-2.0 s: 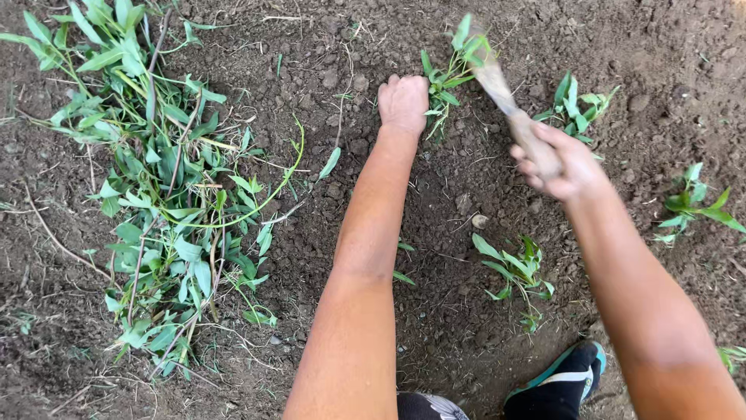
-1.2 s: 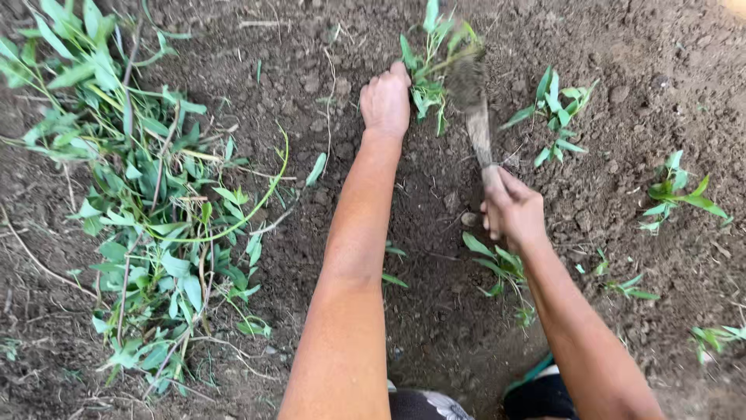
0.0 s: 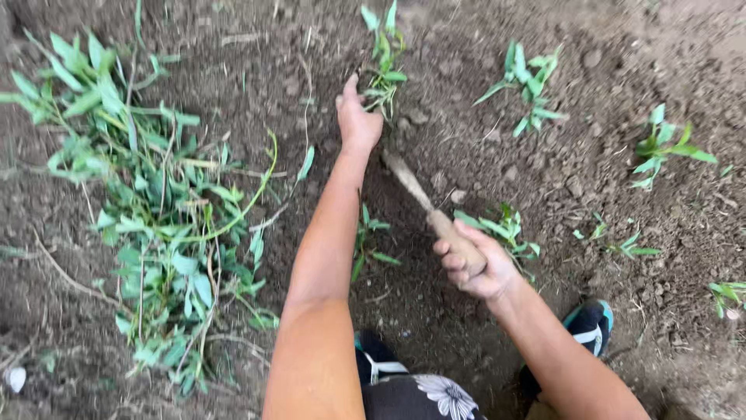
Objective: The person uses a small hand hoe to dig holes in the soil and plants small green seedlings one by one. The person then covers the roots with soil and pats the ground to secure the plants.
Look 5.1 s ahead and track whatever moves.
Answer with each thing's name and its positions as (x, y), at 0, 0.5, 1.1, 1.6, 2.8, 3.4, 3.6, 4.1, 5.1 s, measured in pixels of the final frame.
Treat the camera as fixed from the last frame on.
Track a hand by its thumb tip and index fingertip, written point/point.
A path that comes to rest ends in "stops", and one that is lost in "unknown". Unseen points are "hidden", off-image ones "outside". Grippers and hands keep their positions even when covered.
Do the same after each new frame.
small hand hoe with wooden handle: (429, 210) (448, 192) (484, 136) (472, 220) (421, 289) (447, 284) (421, 298) (498, 235) (737, 49)
pile of green leafy cuttings: (157, 204) (157, 204) (157, 204) (159, 204) (111, 149) (111, 149) (111, 149) (111, 149) hidden
left hand: (383, 105)/(356, 70) (366, 103)/(362, 78) (346, 140)/(345, 119) (218, 182)/(200, 169) (330, 245)/(323, 239) (291, 249)/(262, 237) (288, 222)/(279, 213) (302, 135)/(302, 121) outside
right hand: (454, 225)/(436, 225) (464, 217)/(457, 199) (496, 160)/(491, 146) (525, 259)/(500, 228) (441, 292)/(431, 286) (471, 298)/(461, 284) (441, 305)/(428, 293) (532, 285)/(523, 247) (718, 98)/(695, 59)

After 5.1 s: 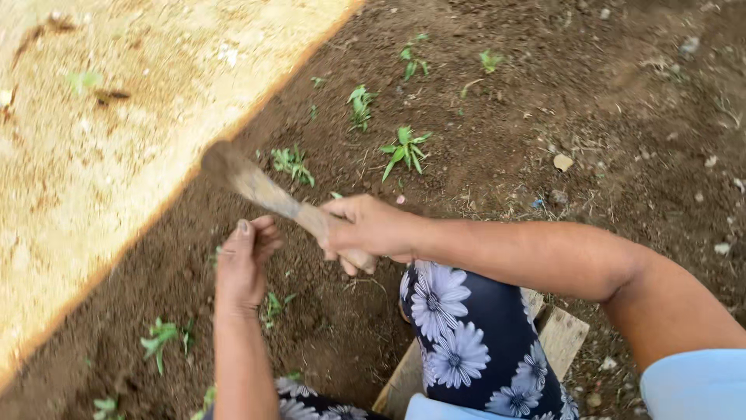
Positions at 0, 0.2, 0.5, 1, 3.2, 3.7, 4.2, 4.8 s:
small hand hoe with wooden handle: (294, 210) (271, 200) (277, 245) (303, 269) (410, 89) hidden hidden (402, 125)
small slatted wooden stool: (490, 364) (490, 364) (490, 364) (455, 217) hidden hidden (477, 80) (538, 94)
left hand: (247, 220)/(266, 218) (257, 194)/(275, 183) (282, 230)/(282, 229) (319, 247)/(314, 246) (406, 86)/(405, 79) (398, 80)/(395, 69) (405, 103)/(404, 92) (414, 126)/(406, 111)
right hand: (316, 236)/(299, 223) (319, 241)/(300, 223) (344, 177)/(330, 176) (376, 224)/(369, 223) unknown

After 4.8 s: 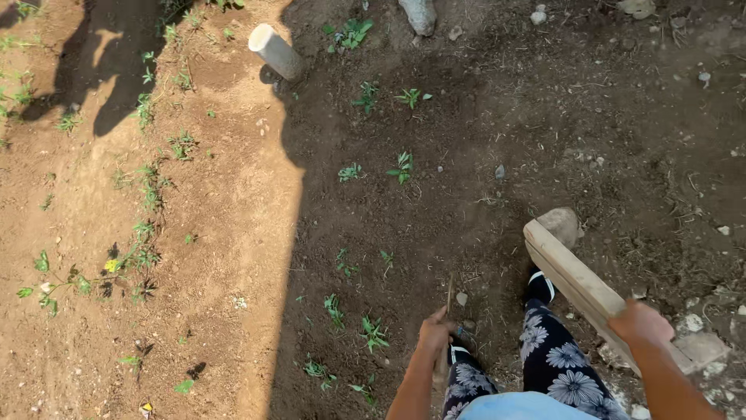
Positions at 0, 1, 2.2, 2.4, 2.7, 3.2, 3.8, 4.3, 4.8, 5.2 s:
small hand hoe with wooden handle: (445, 327) (522, 392) (568, 385) (603, 403) outside outside outside outside outside outside
small slatted wooden stool: (606, 301) outside stops
left hand: (457, 330)/(450, 310) (528, 387)/(522, 363) (579, 393)/(582, 389) (577, 410)/(584, 410) outside outside outside outside outside outside
right hand: (617, 325)/(627, 310) (659, 348)/(652, 341) outside/(596, 391) outside/(614, 399) outside outside outside outside outside outside

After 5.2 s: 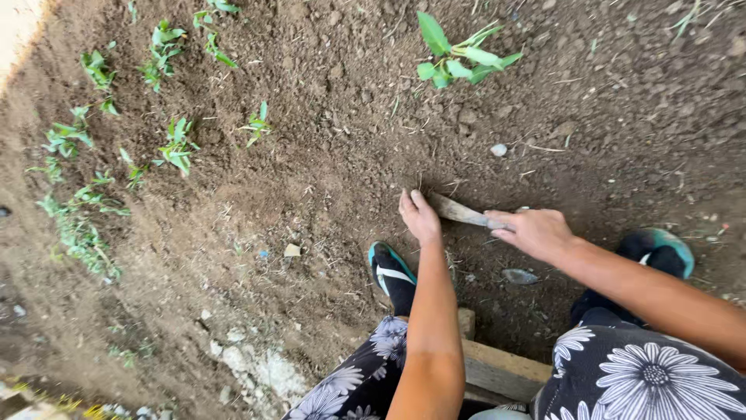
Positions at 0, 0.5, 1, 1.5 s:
small hand hoe with wooden handle: (480, 219) (581, 239) (552, 232) (529, 199)
left hand: (410, 193)/(401, 191) (412, 201)/(403, 196) (414, 194)/(422, 200) (432, 197)/(406, 202)
right hand: (499, 235)/(490, 216) (598, 257)/(584, 233) (577, 251)/(567, 227) (546, 220)/(539, 201)

